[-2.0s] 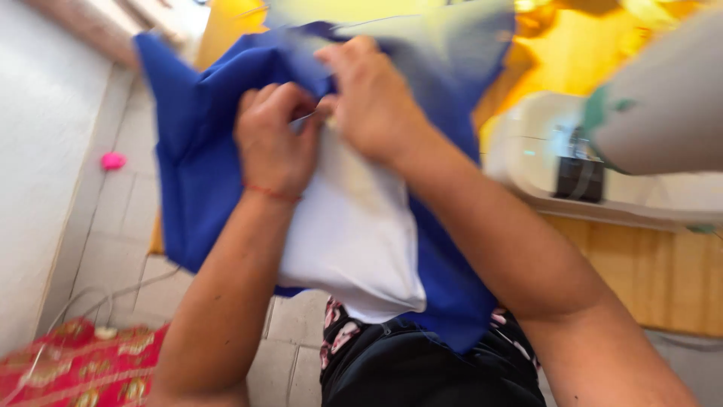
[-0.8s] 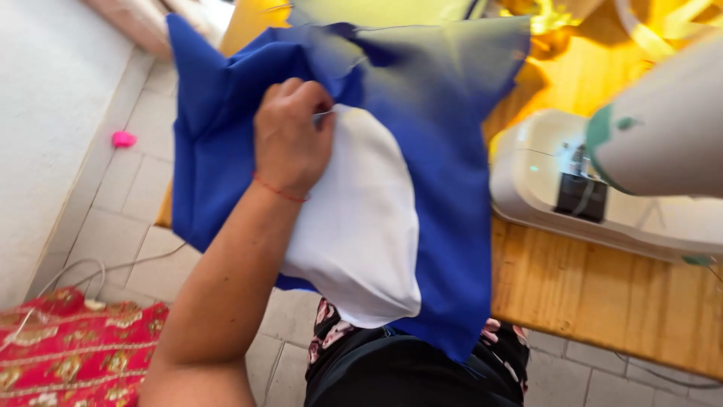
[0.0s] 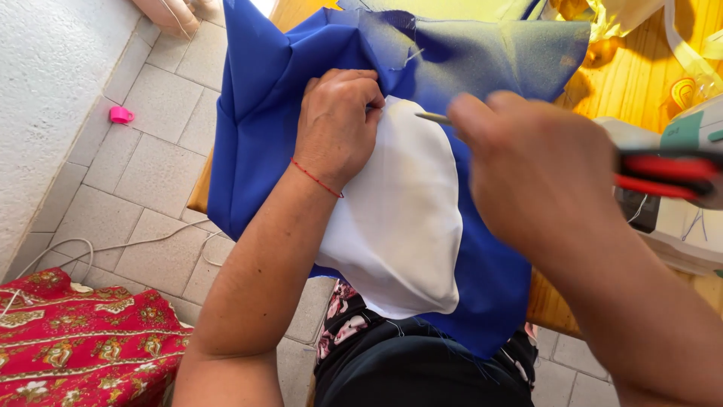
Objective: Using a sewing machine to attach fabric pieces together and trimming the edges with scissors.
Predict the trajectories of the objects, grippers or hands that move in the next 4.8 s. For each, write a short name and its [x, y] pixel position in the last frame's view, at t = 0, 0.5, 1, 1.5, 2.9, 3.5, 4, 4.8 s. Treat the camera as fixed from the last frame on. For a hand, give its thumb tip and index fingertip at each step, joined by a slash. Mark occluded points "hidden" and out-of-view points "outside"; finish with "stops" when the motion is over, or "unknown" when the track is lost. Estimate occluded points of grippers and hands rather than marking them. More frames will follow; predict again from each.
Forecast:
red and black scissors: [599, 158] [472, 34] [465, 40] [461, 37] [438, 53] [472, 57] [477, 35] [455, 38]
left hand: [369, 109]/[378, 114] [366, 110]/[368, 133] [367, 113]/[375, 130] [366, 113]/[375, 129] [373, 93]/[369, 105] [376, 95]/[377, 107] [370, 106]/[373, 116] [375, 108]/[371, 119]
right hand: [502, 152]/[486, 153] [430, 76]/[424, 97] [430, 79]/[431, 101] [423, 78]/[427, 102] [391, 77]/[391, 73] [383, 58]/[400, 28] [441, 72]/[436, 90] [411, 71]/[417, 98]

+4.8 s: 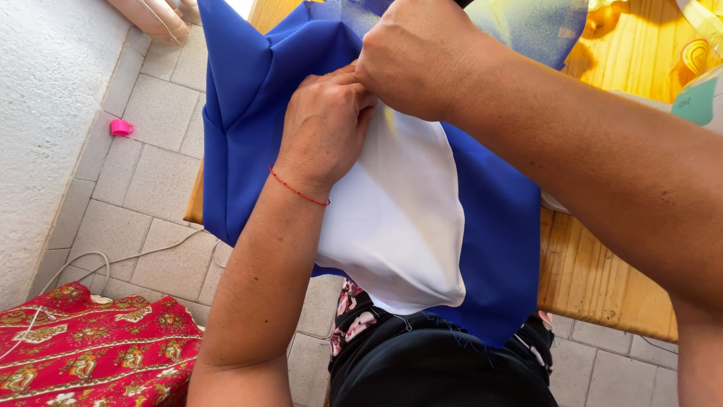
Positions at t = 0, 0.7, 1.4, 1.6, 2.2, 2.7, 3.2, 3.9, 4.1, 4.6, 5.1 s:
red and black scissors: [443, 20] [437, 21] [444, 35] [421, 49] [436, 55] [526, 43] [496, 28] hidden hidden hidden hidden
left hand: [364, 103]/[361, 115] [365, 102]/[360, 116] [369, 95]/[374, 106] [371, 96]/[372, 100] [368, 84]/[362, 115] [374, 92]/[374, 104] [370, 103]/[372, 114] [366, 106]/[367, 116] stops
right hand: [400, 60]/[408, 89] [396, 62]/[407, 91] [380, 79]/[383, 54] [378, 80]/[381, 66] [383, 62]/[389, 69] [425, 53]/outside [435, 70]/[433, 90] [419, 59]/[422, 86] [415, 61]/[421, 88] [412, 62]/[418, 92] [413, 63]/[417, 93]

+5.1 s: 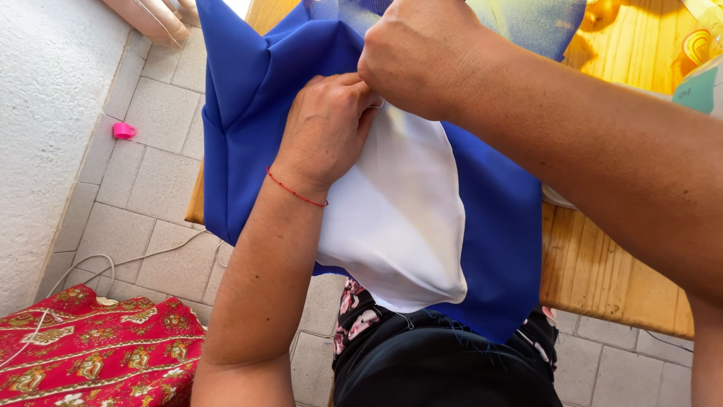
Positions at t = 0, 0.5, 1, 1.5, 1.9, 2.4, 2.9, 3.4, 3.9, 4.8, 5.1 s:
red and black scissors: hidden hidden [437, 23] [443, 19] [449, 17] [452, 17] [453, 12] [445, 44] [436, 41] [467, 83] [477, 86]
left hand: [368, 102]/[365, 117] [369, 100]/[366, 118] [367, 104]/[360, 117] [367, 100]/[368, 112] [365, 103]/[367, 113] [365, 103]/[365, 114] [361, 104]/[364, 113] [375, 95]/[376, 106] [361, 89]/[361, 111] [372, 96]/[358, 95] [365, 85]/[369, 84]
right hand: [410, 61]/[414, 90] [405, 62]/[414, 91] [403, 63]/[413, 90] [405, 64]/[420, 88] [406, 63]/[421, 90] [411, 60]/[416, 91] [418, 57]/[420, 84] [388, 83]/[388, 67] [383, 65]/[387, 59] [411, 81]/[413, 87] [408, 95]/[426, 73]

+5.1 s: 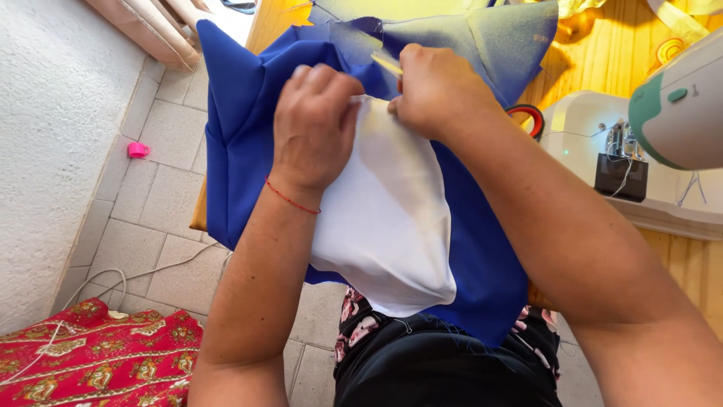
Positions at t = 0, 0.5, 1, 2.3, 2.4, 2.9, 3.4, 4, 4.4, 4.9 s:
blue fabric with white oval patch: [368, 181] [365, 179] [379, 167] [370, 197] [390, 194] [460, 198] [453, 188] [446, 185] [449, 177] [444, 176]
red and black scissors: [458, 99] [464, 89] [465, 241] [471, 182] [501, 195] [569, 219] [555, 207] [568, 208] [623, 245] [615, 242]
left hand: [351, 102]/[354, 101] [352, 93]/[359, 65] [359, 98]/[338, 75] [405, 127]/[383, 139] [430, 144]/[404, 156] [517, 189]/[475, 193] [504, 182]/[445, 185] [502, 189]/[473, 193] [496, 186]/[457, 192] [494, 187]/[470, 195]
right hand: [394, 110]/[410, 90] [403, 80]/[416, 61] [387, 257]/[397, 234] [393, 166]/[420, 142] [440, 158]/[450, 146] [521, 177]/[529, 170] [505, 169]/[526, 170] [505, 187]/[527, 153] [532, 201]/[532, 206] [513, 197]/[534, 225]

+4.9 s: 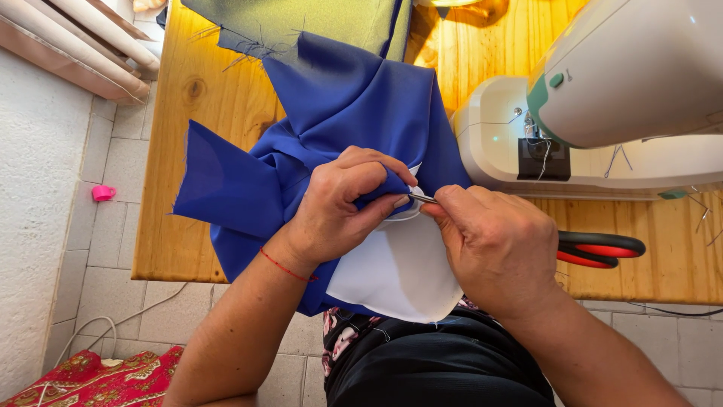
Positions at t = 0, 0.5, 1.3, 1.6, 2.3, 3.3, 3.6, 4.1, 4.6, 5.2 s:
red and black scissors: [529, 231] [529, 233] [551, 230] [539, 229] [495, 215] [546, 246] [543, 243] [544, 247] [555, 245] [521, 226]
left hand: [404, 194]/[381, 207] [405, 197]/[391, 206] [405, 201]/[396, 207] [407, 203]/[388, 211] [418, 208]/[383, 202] [412, 197]/[396, 205] [415, 199]/[395, 205] [416, 200]/[388, 207] [417, 203]/[386, 211] [418, 205]/[392, 212]
right hand: [431, 199]/[455, 224] [433, 200]/[456, 225] [447, 198]/[454, 212] [440, 208]/[457, 205] [431, 201]/[432, 207] [448, 211]/[434, 186] [442, 207]/[437, 190] [444, 207]/[436, 183] [467, 215]/[437, 187] [443, 210]/[451, 198]

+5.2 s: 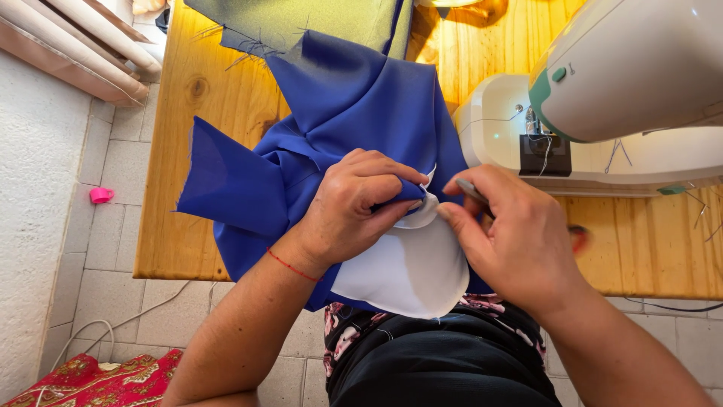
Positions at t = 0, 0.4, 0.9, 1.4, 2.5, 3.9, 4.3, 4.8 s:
blue fabric with white oval patch: [354, 187] [352, 186] [340, 195] [313, 197] [312, 213] [308, 200] [314, 193] [313, 191]
red and black scissors: [522, 220] [502, 208] [500, 236] [503, 246] [401, 4] [418, 24] stops
left hand: [420, 200]/[394, 208] [416, 193]/[386, 202] [342, 122]/[301, 149] [186, 59]/outside [350, 231]/[311, 159] [311, 194]/[255, 122] [332, 177]/[304, 116] [328, 174]/[304, 120]
right hand: [444, 205]/[452, 193] [439, 194]/[441, 197] [420, 247]/[397, 190] [399, 266]/[389, 209] outside [306, 176]/[324, 100] [319, 105]/[322, 63] [316, 88]/[303, 61]

